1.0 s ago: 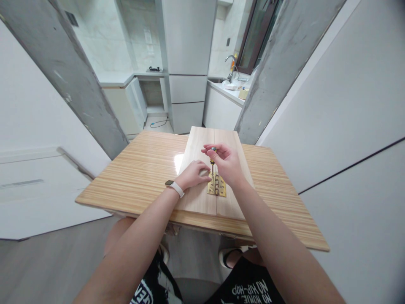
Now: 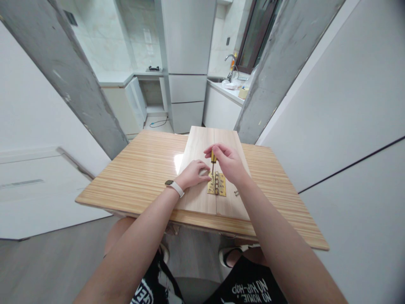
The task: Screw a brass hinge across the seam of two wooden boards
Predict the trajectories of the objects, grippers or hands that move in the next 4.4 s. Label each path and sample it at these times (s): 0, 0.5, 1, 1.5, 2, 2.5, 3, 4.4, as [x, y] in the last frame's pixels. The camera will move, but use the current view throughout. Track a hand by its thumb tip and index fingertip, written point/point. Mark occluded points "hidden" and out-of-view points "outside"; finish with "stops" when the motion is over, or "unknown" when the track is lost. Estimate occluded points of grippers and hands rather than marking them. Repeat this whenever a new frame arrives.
right hand: [213, 148]/[208, 152] [211, 148]/[219, 151] [220, 145]/[210, 151] [210, 149]/[216, 150] [220, 144]/[213, 150] [213, 148]/[210, 149] stops

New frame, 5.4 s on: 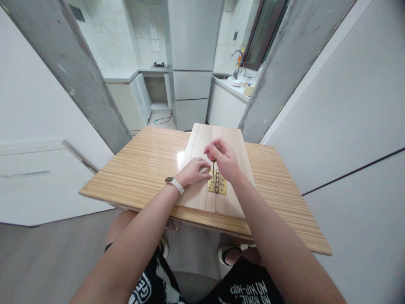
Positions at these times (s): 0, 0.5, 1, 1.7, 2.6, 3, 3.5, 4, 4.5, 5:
right hand: [209, 145]/[210, 150] [208, 152]/[205, 153] [209, 147]/[208, 147] [210, 151]/[205, 155] [213, 148]/[212, 146] [216, 148]/[213, 146] [216, 148]/[219, 149] [211, 148]/[206, 151] [208, 150]/[206, 149] [209, 149]/[212, 148]

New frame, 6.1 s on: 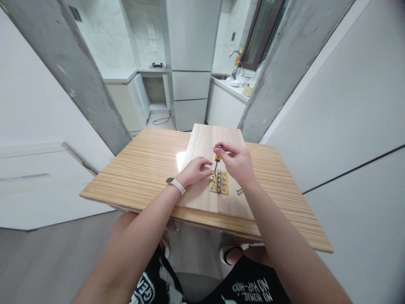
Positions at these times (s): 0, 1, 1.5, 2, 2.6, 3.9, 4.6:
left hand: [213, 173]/[213, 166] [223, 157]/[219, 159] [224, 162]/[225, 159] [223, 160]/[221, 159] [226, 158]/[221, 161] [222, 159]/[220, 161] [225, 163]/[224, 160]
right hand: [215, 149]/[215, 148] [217, 153]/[215, 146] [221, 153]/[214, 153] [220, 151]/[215, 151] [222, 154]/[215, 147] [217, 152]/[219, 151] [220, 156]/[215, 153]

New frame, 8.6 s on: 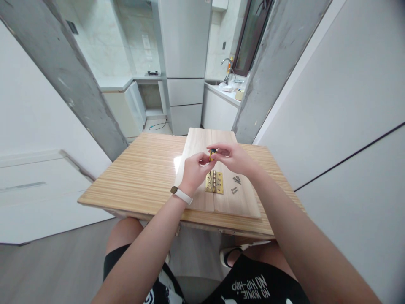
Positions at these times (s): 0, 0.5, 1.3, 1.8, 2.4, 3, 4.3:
right hand: [212, 156]/[207, 151] [209, 156]/[210, 154] [211, 157]/[206, 155] [208, 158]/[209, 157] [208, 156]/[212, 158] [210, 158]/[206, 157] [211, 156]/[207, 155]

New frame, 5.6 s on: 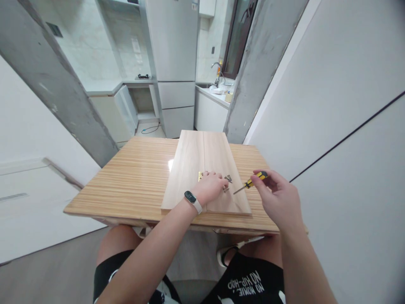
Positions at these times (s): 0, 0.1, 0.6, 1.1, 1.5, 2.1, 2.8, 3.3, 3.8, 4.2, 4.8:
yellow and black screwdriver: [251, 182] [255, 189] [258, 194] [257, 194] [258, 194] [255, 194] [253, 195] [259, 192] [242, 164] [225, 161] [220, 160]
small metal screw: [225, 187] [225, 187] [227, 187] [223, 180] [208, 166] [213, 173] hidden hidden hidden hidden hidden
left hand: [222, 186]/[227, 188] [224, 187]/[228, 190] [225, 188]/[224, 191] [221, 180]/[222, 182] [206, 168]/[206, 169] [211, 171]/[214, 174] [213, 172]/[215, 177] [213, 173]/[216, 174] [212, 173]/[217, 168] stops
right hand: [252, 175]/[253, 173] [257, 183]/[258, 180] [261, 190]/[262, 185] [260, 191]/[261, 186] [262, 192]/[262, 188] [258, 193]/[257, 188] [256, 194]/[255, 188] [266, 186]/[261, 183] [260, 144]/[251, 159] [234, 143]/[230, 156] [226, 141]/[223, 154]

